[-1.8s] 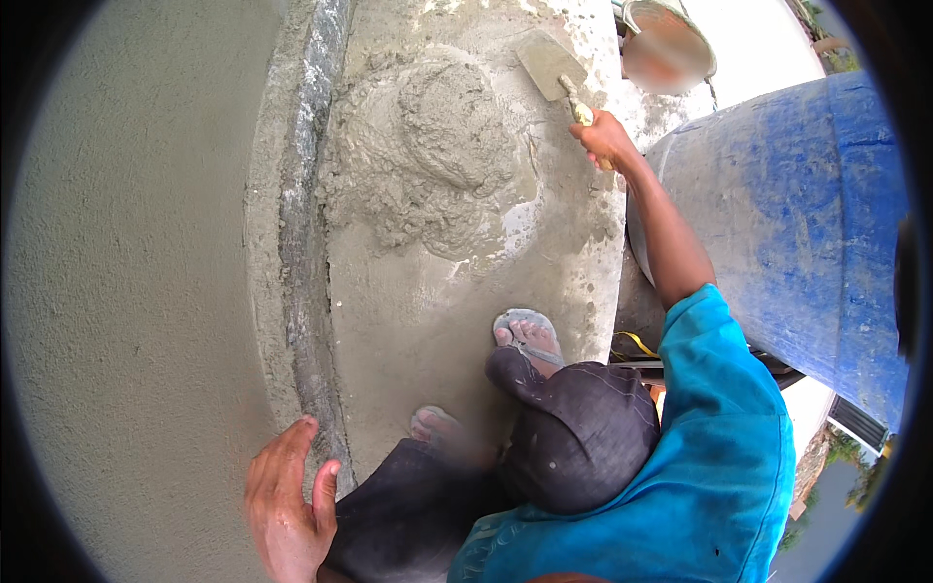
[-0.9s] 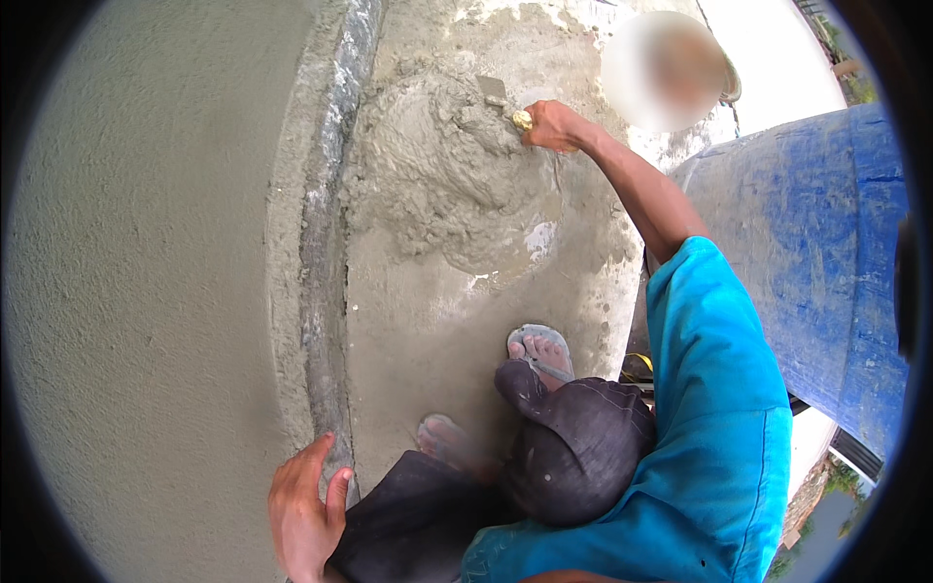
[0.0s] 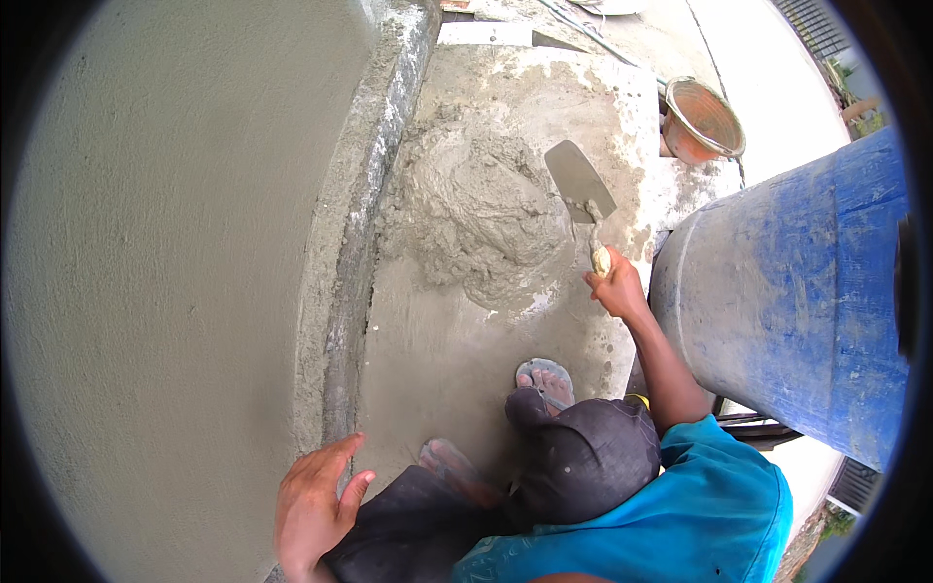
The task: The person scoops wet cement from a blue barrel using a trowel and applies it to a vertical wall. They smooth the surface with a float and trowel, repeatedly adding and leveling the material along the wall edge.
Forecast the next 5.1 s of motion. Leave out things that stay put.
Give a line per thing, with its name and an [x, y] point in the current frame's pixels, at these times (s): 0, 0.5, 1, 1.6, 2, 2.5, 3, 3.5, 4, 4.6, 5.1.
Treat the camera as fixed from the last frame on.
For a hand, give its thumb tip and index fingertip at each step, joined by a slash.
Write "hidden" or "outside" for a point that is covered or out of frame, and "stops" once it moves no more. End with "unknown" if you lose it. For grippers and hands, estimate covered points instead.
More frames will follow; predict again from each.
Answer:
metal trowel with wooden handle: [592, 208] [564, 260] [463, 151] [395, 61] [382, 85] [373, 107] [363, 155] [396, 184] [433, 234] [518, 258] [579, 307]
left hand: [374, 478]/[357, 443] [373, 476]/[357, 439] [366, 479]/[348, 443] [348, 487]/[335, 446] [362, 487]/[341, 447] [363, 491]/[341, 450] [363, 499]/[339, 455] [364, 509]/[338, 470] [365, 513]/[342, 471] [364, 503]/[342, 466] [358, 487]/[336, 453]
right hand: [590, 276]/[596, 263] [562, 293]/[570, 282] [444, 188]/[457, 181] [383, 72]/[392, 78] [369, 104]/[379, 106] [360, 123]/[370, 125] [351, 179]/[362, 180] [382, 218]/[396, 216] [432, 278]/[447, 265] [508, 288]/[515, 283] [569, 327]/[574, 321]

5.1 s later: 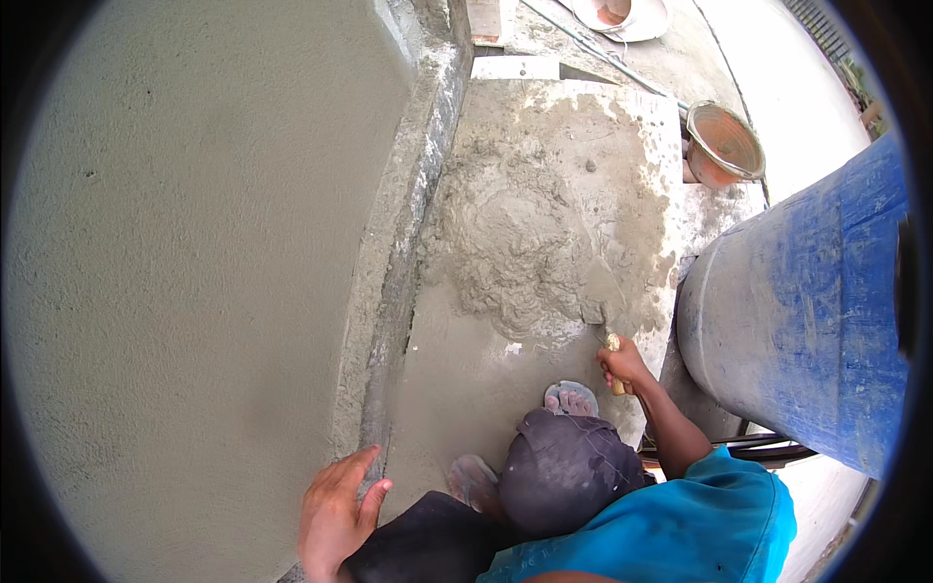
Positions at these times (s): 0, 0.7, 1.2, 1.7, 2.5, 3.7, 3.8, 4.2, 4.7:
metal trowel with wooden handle: [605, 332] [585, 248] [569, 276] [635, 203] [591, 264] [583, 285] [594, 274] [622, 316] [538, 219]
left hand: [390, 486]/[373, 455] [382, 507]/[368, 475] [370, 487]/[361, 453] [370, 462]/[365, 440] [351, 483]/[341, 468] [307, 513]/[305, 502] [303, 511]/[304, 502] [289, 503]/[292, 501] [295, 504]/[301, 516]
right hand: [595, 352]/[600, 346] [594, 286]/[599, 279] [557, 296]/[560, 298] [627, 230]/[631, 237] [597, 300]/[605, 294] [582, 317]/[593, 304] [589, 322]/[597, 315] [616, 348]/[618, 356] [532, 248]/[530, 251]

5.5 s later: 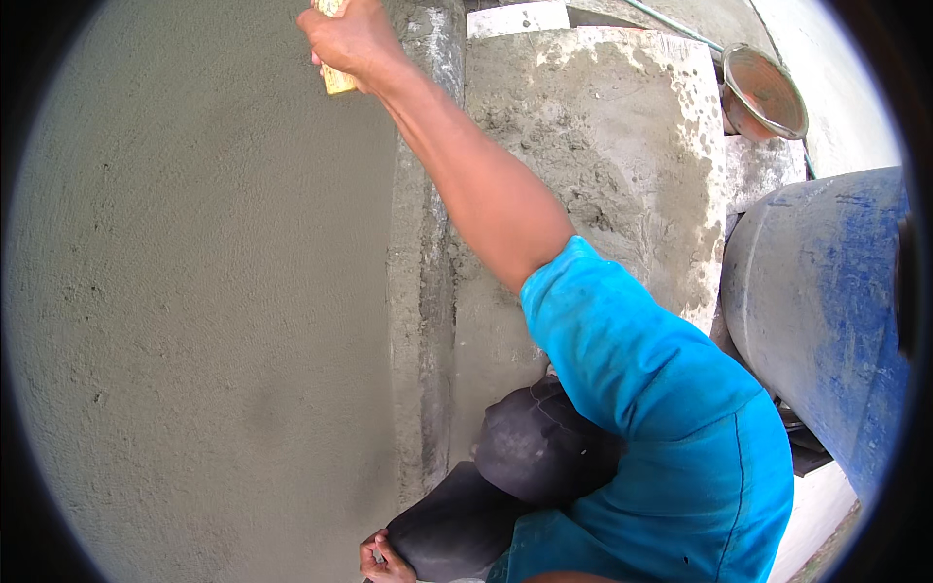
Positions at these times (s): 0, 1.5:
metal trowel with wooden handle: [334, 29] [376, 19]
left hand: [380, 537]/[387, 539] [376, 527]/[376, 521]
right hand: [309, 11]/outside [379, 49]/[391, 25]

